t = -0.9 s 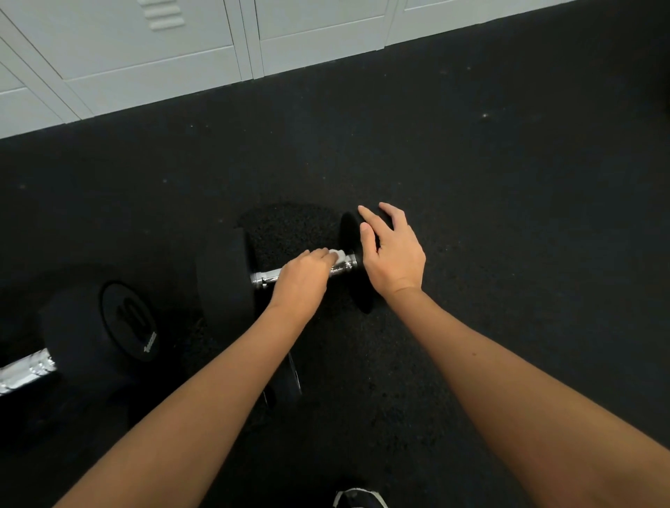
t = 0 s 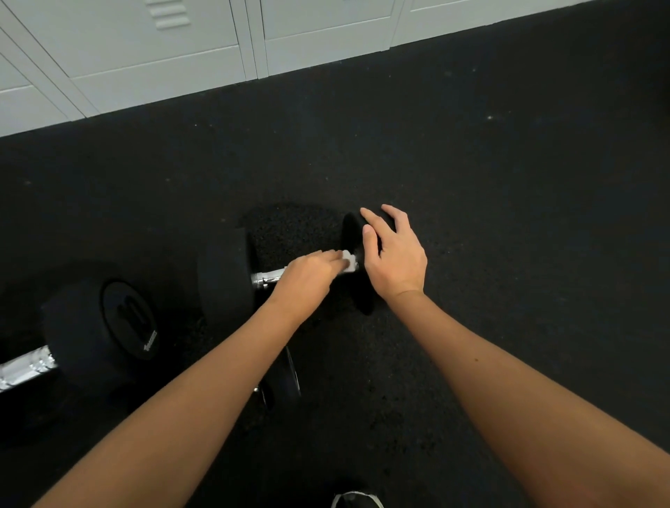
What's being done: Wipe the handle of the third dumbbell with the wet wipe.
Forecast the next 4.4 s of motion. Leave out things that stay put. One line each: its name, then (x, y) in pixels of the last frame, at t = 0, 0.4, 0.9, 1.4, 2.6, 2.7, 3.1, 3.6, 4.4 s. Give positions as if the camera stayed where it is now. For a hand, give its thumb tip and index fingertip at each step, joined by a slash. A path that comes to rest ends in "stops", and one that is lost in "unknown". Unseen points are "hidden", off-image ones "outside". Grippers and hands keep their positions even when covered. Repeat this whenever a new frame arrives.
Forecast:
white wet wipe: (348, 261) (338, 265) (340, 255) (346, 256) (345, 279) (346, 278) (345, 281) (342, 278) (336, 260)
left hand: (327, 271)/(348, 246) (311, 291)/(332, 267) (327, 256)/(330, 246) (334, 264)/(340, 251) (344, 282)/(339, 271) (344, 282)/(338, 273) (345, 284)/(339, 276) (348, 285)/(345, 280) (317, 283)/(334, 255)

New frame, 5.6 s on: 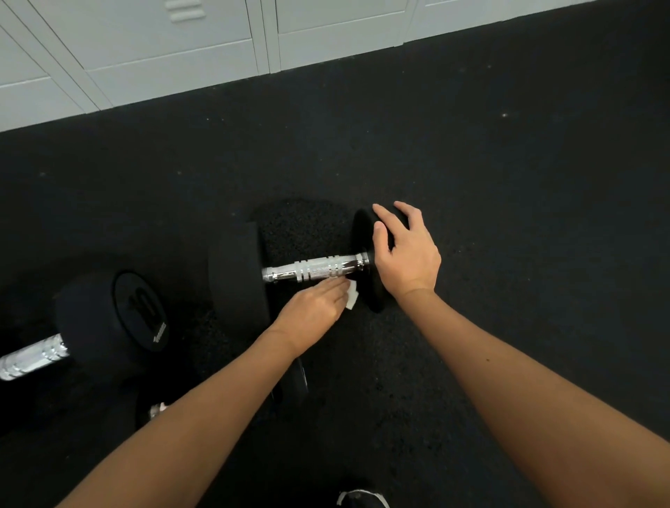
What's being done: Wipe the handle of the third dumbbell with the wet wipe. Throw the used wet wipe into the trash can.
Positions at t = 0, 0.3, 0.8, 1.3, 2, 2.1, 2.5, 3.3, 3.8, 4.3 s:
white wet wipe: (351, 293) (352, 264) (354, 258) (355, 253) (345, 269) (335, 267) (293, 259) (158, 232) outside outside
left hand: (317, 335)/(342, 309) (323, 303)/(345, 274) (315, 261)/(319, 256) (342, 267)/(350, 252) (325, 279)/(345, 258) (315, 278)/(328, 260) (288, 279)/(299, 272) (129, 236)/(132, 220) outside unknown
right hand: (380, 223)/(377, 205) (381, 223)/(378, 205) (381, 225)/(379, 206) (379, 223)/(376, 204) (381, 223)/(378, 204) (380, 223)/(378, 204) (377, 226)/(383, 202) (162, 238)/(162, 207) outside outside

